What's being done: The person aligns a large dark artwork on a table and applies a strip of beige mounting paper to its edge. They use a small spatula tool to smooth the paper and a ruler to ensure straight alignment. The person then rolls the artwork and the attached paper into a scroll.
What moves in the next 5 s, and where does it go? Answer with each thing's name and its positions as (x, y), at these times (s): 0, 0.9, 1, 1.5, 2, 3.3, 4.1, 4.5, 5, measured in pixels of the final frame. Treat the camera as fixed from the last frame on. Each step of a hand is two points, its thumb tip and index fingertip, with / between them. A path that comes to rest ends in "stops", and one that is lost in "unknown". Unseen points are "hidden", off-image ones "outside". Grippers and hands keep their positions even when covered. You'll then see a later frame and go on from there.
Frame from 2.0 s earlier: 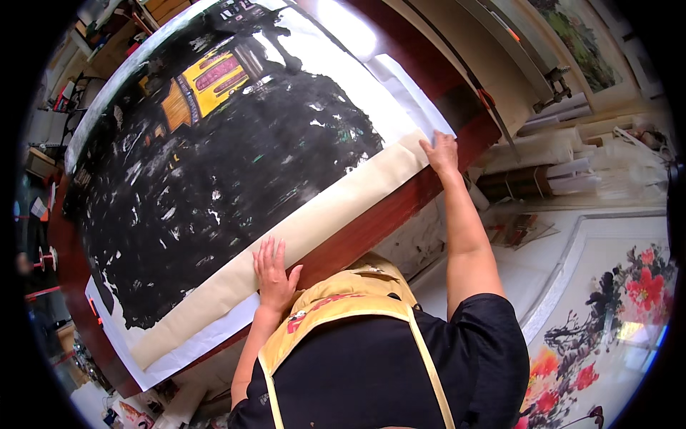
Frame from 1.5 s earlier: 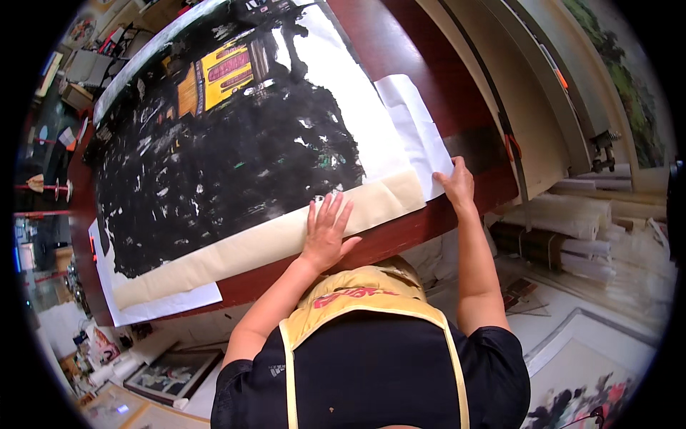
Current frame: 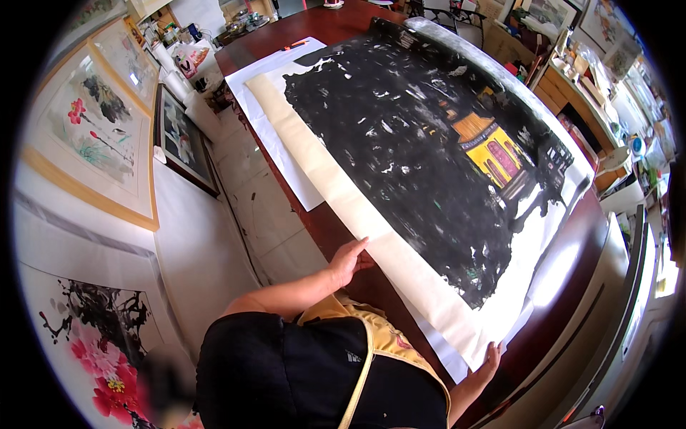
large black ink painting with beige edge: (418, 166) (412, 140) (408, 139) (388, 119) (374, 107) stops
white paper sheet: (249, 97) (249, 97) (249, 97) (249, 97) (249, 97) (249, 97) (274, 67) (288, 97) (268, 77)
white paper sheet: (461, 363) (507, 342) stops
orange and black utility knife: (295, 45) (295, 45) (295, 45) (295, 45) (295, 45) (250, 46) (280, 38) (293, 35) (292, 32)
left hand: (367, 239)/(371, 248) (172, 189)/(192, 202) (112, 174)/(112, 180) (113, 123)/(110, 127) (150, 70)/(158, 75) (248, 50)/(253, 52) (281, 38)/(283, 38) (293, 34)/(294, 31) (286, 35)/(288, 32)
right hand: (491, 345)/(497, 332) (392, 245)/(395, 239) (346, 219)/(349, 213) (296, 153)/(297, 150) (285, 84)/(289, 79) (244, 53)/(254, 48) (247, 64)/(251, 60) (258, 97)/(260, 108) (240, 79)/(254, 78)

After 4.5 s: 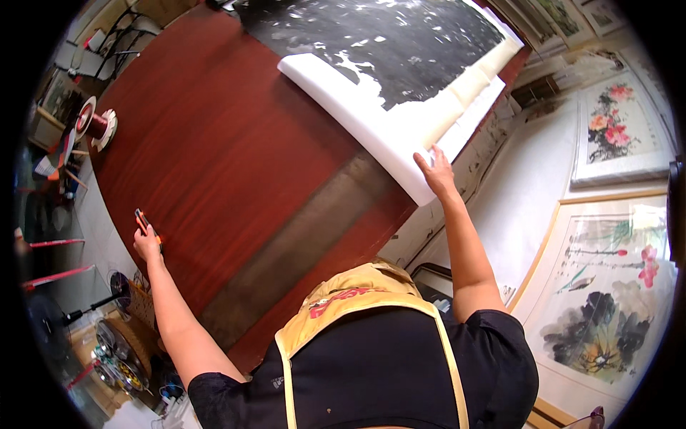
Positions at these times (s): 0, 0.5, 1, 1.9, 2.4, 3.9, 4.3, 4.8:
large black ink painting with beige edge: (386, 43) (386, 43) (386, 43) (386, 43) (395, 47) (398, 43) (396, 44) (372, 35)
white paper sheet: (375, 134) (348, 167) (345, 158) (326, 161) (332, 171) (288, 130) stops
orange and black utility knife: (148, 228) (143, 229) (161, 232) (146, 236) stops
left hand: (148, 224)/(138, 229) (152, 238)/(141, 238) (173, 238)/(167, 236) (373, 174)/(356, 159) (362, 145)/(355, 152) (363, 151)/(356, 150) (350, 159)/(348, 160) (359, 162)/(358, 164)
right hand: (413, 158)/(431, 148) (350, 236)/(344, 205) (350, 214)/(352, 200) (379, 233)/(367, 218) (456, 155)/(448, 152) (487, 73)/(484, 73) (494, 55)/(495, 53) (500, 68)/(502, 67)

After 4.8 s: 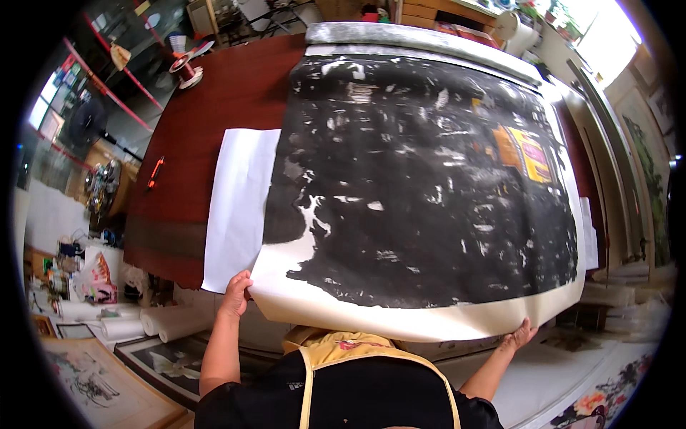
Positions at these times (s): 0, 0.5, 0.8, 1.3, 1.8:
left hand: (250, 281)/(249, 280) (249, 286)/(261, 279) (247, 283)/(255, 279) (251, 284)/(264, 280) (264, 297)/(270, 287)
right hand: (527, 317)/(534, 316) (545, 318)/(548, 314) (543, 313)/(545, 310) (540, 316)/(540, 311) (536, 297)/(539, 295)

